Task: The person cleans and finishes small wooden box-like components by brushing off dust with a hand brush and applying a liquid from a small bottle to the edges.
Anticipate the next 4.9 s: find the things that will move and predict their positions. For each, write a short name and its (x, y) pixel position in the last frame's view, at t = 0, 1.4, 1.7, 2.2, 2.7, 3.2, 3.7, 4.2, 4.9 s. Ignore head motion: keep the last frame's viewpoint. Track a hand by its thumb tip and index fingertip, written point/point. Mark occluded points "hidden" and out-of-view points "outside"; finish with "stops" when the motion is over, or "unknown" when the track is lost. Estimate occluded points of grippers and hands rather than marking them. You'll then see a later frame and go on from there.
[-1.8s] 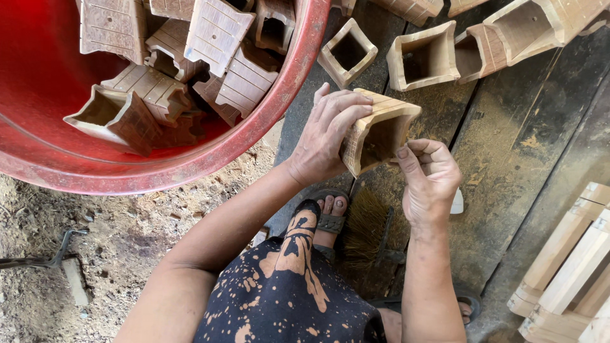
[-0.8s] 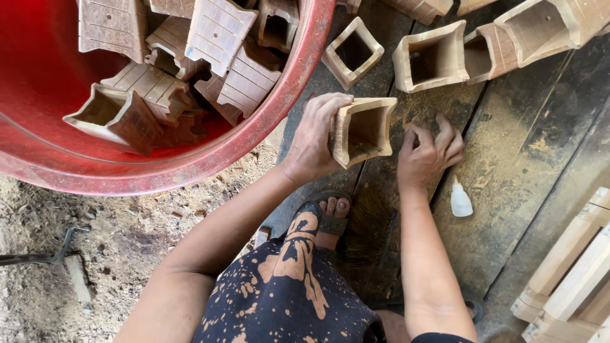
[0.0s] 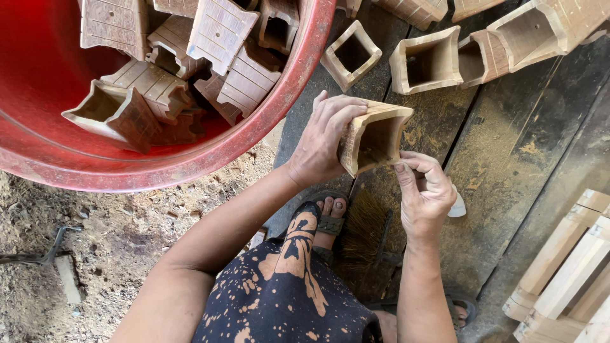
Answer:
hollow tapered wooden box: (375, 136) (368, 133) (362, 129) (361, 127) (375, 133) (373, 133) (365, 131) stops
small white glue bottle: (458, 206) (458, 206) (458, 206) (458, 206) (458, 206) (458, 206) (452, 200) (420, 189) (402, 184)
left hand: (380, 156)/(363, 107) (374, 155)/(355, 103) (368, 151)/(346, 97) (365, 151)/(344, 95) (381, 152)/(364, 105) (378, 149)/(366, 106) (375, 155)/(352, 101) (371, 154)/(352, 102) (368, 153)/(356, 105)
right hand: (399, 161)/(403, 163) (406, 163)/(416, 154) (420, 152)/(430, 145) (417, 140)/(416, 144) (399, 158)/(405, 159) (394, 156)/(407, 152) (448, 211)/(463, 204) (416, 195)/(430, 184) (401, 188)/(413, 178)

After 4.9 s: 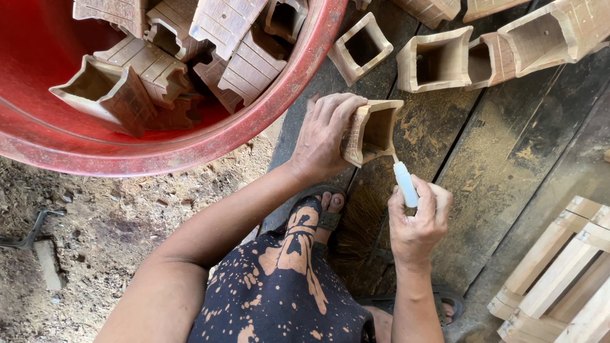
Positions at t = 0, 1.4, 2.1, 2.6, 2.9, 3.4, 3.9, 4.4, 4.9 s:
hollow tapered wooden box: (372, 131) (370, 132) (352, 130) (348, 126) (346, 122) (347, 124) (351, 131) (361, 142) (357, 139)
small white glue bottle: (405, 183) (407, 183) (480, 195) stops
straw-bristle hand brush: (372, 232) (372, 232) (372, 232) (372, 232) (381, 232) (383, 227) (394, 219) (469, 191) (472, 180)
left hand: (372, 150)/(365, 100) (372, 149)/(365, 102) (354, 153)/(338, 100) (353, 151)/(334, 98) (351, 154)/(328, 97) (352, 159)/(330, 96) (350, 166)/(341, 100) (361, 162)/(356, 112) (357, 160)/(353, 109)
right hand: (403, 187)/(416, 177) (406, 188)/(416, 179) (476, 201)/(492, 198) (355, 261)/(380, 251) (376, 260)/(429, 255) (388, 241)/(402, 243) (402, 239)/(415, 237) (464, 220)/(487, 209) (472, 205)/(489, 201)

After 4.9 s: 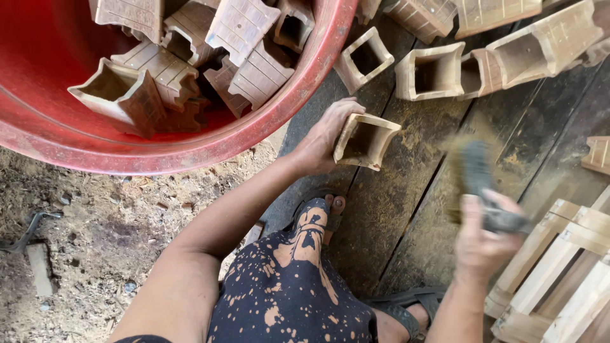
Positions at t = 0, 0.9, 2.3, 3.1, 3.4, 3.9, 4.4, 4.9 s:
hollow tapered wooden box: (366, 141) (362, 140) (376, 141) (365, 137) (365, 124) (360, 137) (375, 118) (370, 108)
straw-bristle hand brush: (474, 179) (412, 166) (450, 170) (497, 189) (481, 182) (510, 186) (420, 178) (470, 179)
left hand: (365, 161)/(363, 113) (369, 168)/(351, 113) (375, 158)/(362, 98) (357, 116)/(377, 115) (348, 104)/(378, 115) (347, 113)/(367, 120) (350, 103)/(380, 117) (349, 97)/(385, 101)
right hand: (471, 204)/(486, 201) (442, 186)/(456, 187) (443, 185)/(448, 180) (486, 198)/(490, 197) (473, 187)/(477, 184) (495, 204)/(499, 197) (450, 202)/(448, 179) (481, 195)/(481, 190)

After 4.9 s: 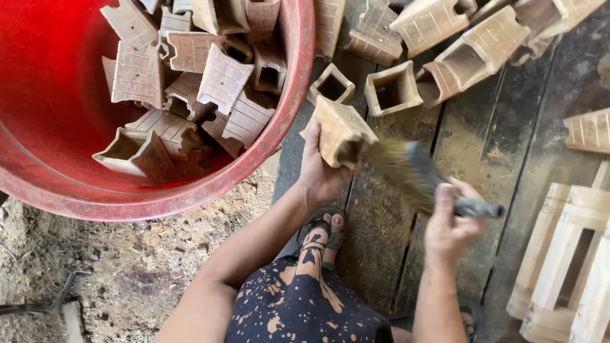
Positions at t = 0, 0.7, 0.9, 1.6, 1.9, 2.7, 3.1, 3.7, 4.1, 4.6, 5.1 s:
hollow tapered wooden box: (340, 131) (287, 80) (196, 34) (197, 40) stops
hollow tapered wooden box: (331, 87) (331, 87) (331, 87) (331, 87) (332, 85) (365, 168) (343, 164) (344, 162) (346, 158) (351, 167) (348, 157)
straw-bristle hand brush: (417, 174) (439, 192) (443, 192) (453, 199) (441, 197) (405, 188) (392, 188) (413, 178) (416, 180) (399, 181) (402, 182)
left hand: (316, 126)/(351, 123) (298, 120)/(242, 62) (180, 46)/(164, 28) (284, 65)/(262, 33) (342, 109)/(347, 85) (356, 158)/(358, 148) (328, 141)/(346, 134) (333, 127)/(357, 123) (332, 130)/(351, 126) (338, 130)/(362, 133) (331, 124)/(357, 124)
right hand: (447, 189)/(450, 185) (460, 194)/(460, 198) (466, 195)/(465, 201) (476, 206)/(477, 208) (460, 203)/(465, 201) (412, 200)/(419, 189) (402, 205)/(413, 190) (434, 184)/(437, 186) (450, 190)/(446, 191) (447, 192)/(449, 192) (431, 194)/(436, 194)

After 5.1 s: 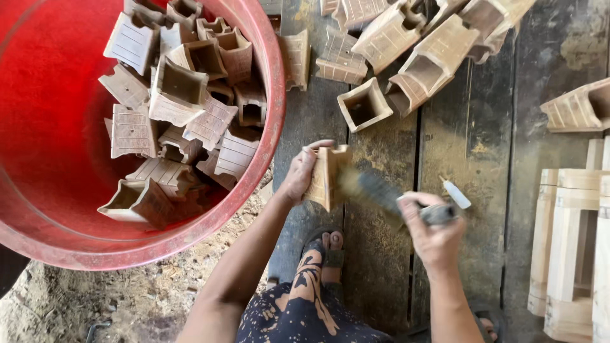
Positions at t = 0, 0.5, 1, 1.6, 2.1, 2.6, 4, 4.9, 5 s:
hollow tapered wooden box: (327, 176) (334, 177) (326, 172) (326, 180) (318, 182) (317, 176) (317, 172) (480, 191) (469, 199)
straw-bristle hand brush: (379, 192) (416, 188) (404, 185) (445, 174) (404, 186) (399, 193) (403, 193) outside outside
left hand: (304, 150)/(330, 144) (307, 153)/(337, 151) (309, 157)/(325, 143) (312, 163)/(333, 152) (307, 162)/(326, 138) (306, 161)/(325, 136) (306, 161)/(316, 135) (507, 184)/(509, 137) (472, 200)/(493, 130)
right hand: (408, 199)/(413, 198) (427, 200)/(428, 199) (423, 184)/(424, 184) (448, 191)/(444, 187) (419, 195)/(423, 188) (415, 205)/(418, 200) (420, 195)/(419, 194) outside outside

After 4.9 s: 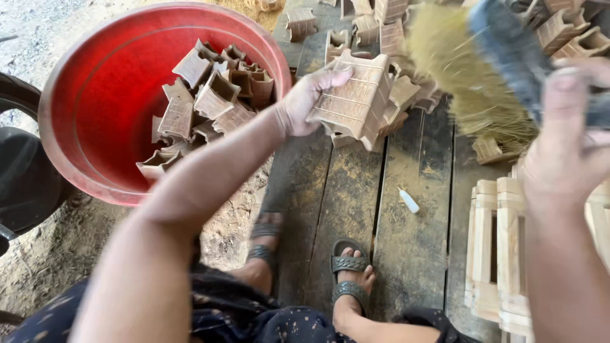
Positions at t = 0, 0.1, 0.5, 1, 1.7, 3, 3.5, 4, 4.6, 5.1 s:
hollow tapered wooden box: (354, 99) (355, 112) (331, 161) (349, 177) (323, 177) (339, 171) (325, 174) (325, 179) (319, 178) (338, 178)
straw-bristle hand brush: (496, 71) (473, 86) (400, 168) (390, 186) (394, 161) (373, 182) (387, 169) (373, 173) (383, 173) (374, 186)
left hand: (351, 79)/(365, 75) (344, 95)/(365, 78) (317, 150)/(330, 139) (344, 169)/(354, 165) (310, 173)/(327, 166) (321, 165)/(329, 161) (311, 172)/(331, 165) (310, 175)/(331, 171) (303, 171)/(322, 165) (323, 166)/(333, 163)
right hand: (550, 86)/(563, 83) (512, 117)/(524, 121) (413, 169)/(422, 185) (424, 182)/(425, 181) (405, 164)/(410, 168) (384, 190)/(386, 192) (403, 174)/(403, 175) (394, 178)/(395, 178) (396, 177)/(400, 177) (390, 190)/(390, 189)

